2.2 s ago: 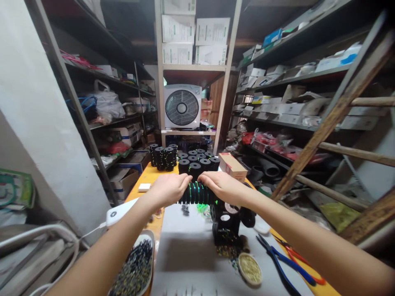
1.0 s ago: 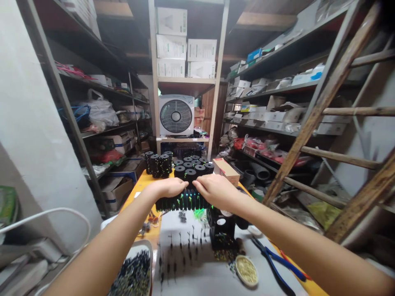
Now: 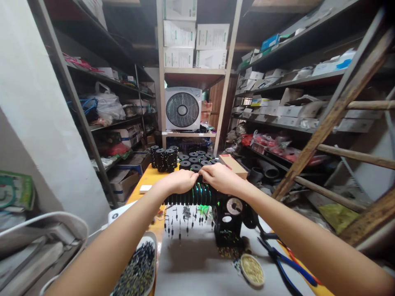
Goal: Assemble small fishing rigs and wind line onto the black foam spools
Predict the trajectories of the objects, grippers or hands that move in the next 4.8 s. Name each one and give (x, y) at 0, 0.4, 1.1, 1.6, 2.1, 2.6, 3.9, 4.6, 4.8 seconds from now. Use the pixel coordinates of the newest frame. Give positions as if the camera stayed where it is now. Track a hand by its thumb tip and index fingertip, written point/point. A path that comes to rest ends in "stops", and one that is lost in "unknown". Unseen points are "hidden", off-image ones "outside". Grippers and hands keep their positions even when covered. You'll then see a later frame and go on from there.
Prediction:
left hand: (199, 184)/(197, 180) (196, 174)/(194, 170) (198, 179)/(195, 188) (199, 180)/(196, 187) (196, 182)/(196, 188) (197, 186)/(195, 188) (205, 188)/(206, 183) (204, 182)/(202, 186) (204, 181)/(204, 184)
right hand: (201, 173)/(204, 181) (197, 179)/(206, 194) (200, 174)/(197, 178) (203, 182)/(197, 183) (191, 192)/(191, 194) (204, 191)/(201, 182) (240, 229)/(234, 228) (256, 280)/(252, 281) (254, 278)/(247, 276)

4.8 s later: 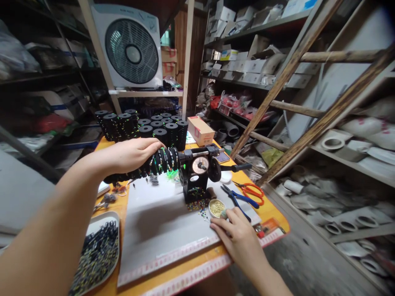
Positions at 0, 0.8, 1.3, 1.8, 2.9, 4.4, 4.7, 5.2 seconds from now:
left hand: (162, 144)/(164, 149) (163, 142)/(171, 146) (164, 144)/(174, 149) (164, 145)/(174, 149) (166, 152)/(175, 152) (165, 155)/(174, 152) (165, 154)/(172, 149) (167, 153)/(170, 153)
right hand: (216, 222)/(211, 221) (205, 183)/(201, 186) (187, 162)/(184, 156) (183, 161)/(182, 156) (189, 166)/(181, 167) (172, 164)/(180, 168) (184, 173)/(186, 174) (204, 217)/(201, 223)

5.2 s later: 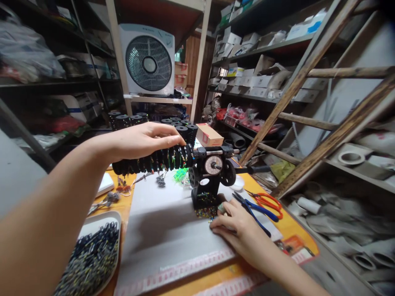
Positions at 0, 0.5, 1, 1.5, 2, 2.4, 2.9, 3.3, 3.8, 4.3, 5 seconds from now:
row of black foam spools: (154, 160) (153, 162) (151, 159) (153, 160) (153, 161) (150, 161) (149, 161) (148, 161) (146, 162) (147, 162) (153, 161)
left hand: (184, 142)/(185, 146) (180, 153)/(186, 147) (179, 149)/(185, 145) (176, 139)/(181, 144) (173, 143)/(180, 141) (171, 142)/(179, 140) (169, 143)/(179, 140) (169, 139)/(173, 142) (168, 141)/(172, 141) (170, 142)/(173, 143) (172, 143)/(174, 142)
right hand: (217, 225)/(214, 232) (210, 187)/(208, 188) (192, 159)/(189, 161) (194, 159)/(191, 160) (192, 155)/(189, 155) (179, 145)/(175, 148) (177, 146)/(175, 149) (177, 149)/(175, 155) (178, 153)/(174, 157) (182, 164)/(173, 163) (215, 222)/(214, 227)

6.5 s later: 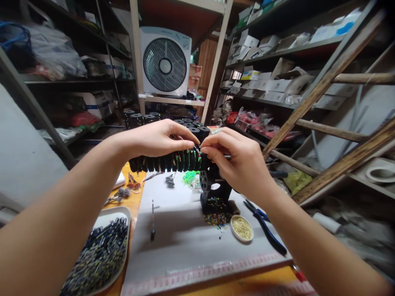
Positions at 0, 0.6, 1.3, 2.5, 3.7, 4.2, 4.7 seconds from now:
right hand: (207, 147)/(203, 153) (210, 153)/(204, 157) (209, 164)/(200, 162) (220, 209)/(218, 214) (204, 154)/(198, 159) (204, 164)/(192, 164) (214, 183)/(197, 171)

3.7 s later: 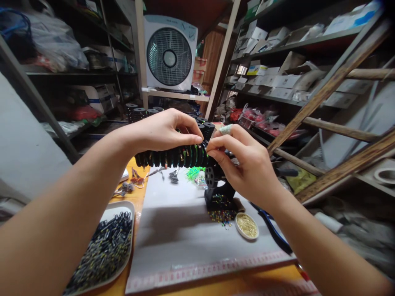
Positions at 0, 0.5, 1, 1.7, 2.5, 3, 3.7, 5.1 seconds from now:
left hand: (203, 142)/(202, 144) (203, 142)/(201, 145) (201, 138)/(201, 141) (198, 135)/(197, 136) (194, 133)/(196, 136) stops
right hand: (215, 149)/(208, 154) (214, 160)/(201, 160) (224, 180)/(206, 167) (229, 226)/(229, 232) (201, 139)/(200, 136) (200, 141)/(199, 139) (207, 143)/(195, 143) (224, 204)/(210, 203)

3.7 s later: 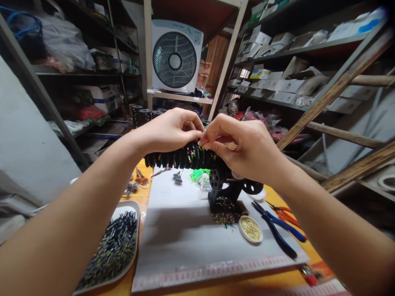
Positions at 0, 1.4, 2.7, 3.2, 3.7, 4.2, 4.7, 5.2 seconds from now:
left hand: (201, 135)/(203, 138) (199, 136)/(206, 136) (181, 139)/(192, 144) (181, 139)/(191, 144) (182, 139)/(190, 144) (182, 139)/(191, 145) (182, 139)/(190, 142) (178, 140)/(185, 145)
right hand: (215, 145)/(204, 145) (230, 206)/(216, 205) (212, 153)/(213, 149) (209, 149)/(201, 152) (211, 154)/(198, 158) (204, 162)/(194, 168) (210, 187)/(189, 170) (238, 229)/(239, 234)

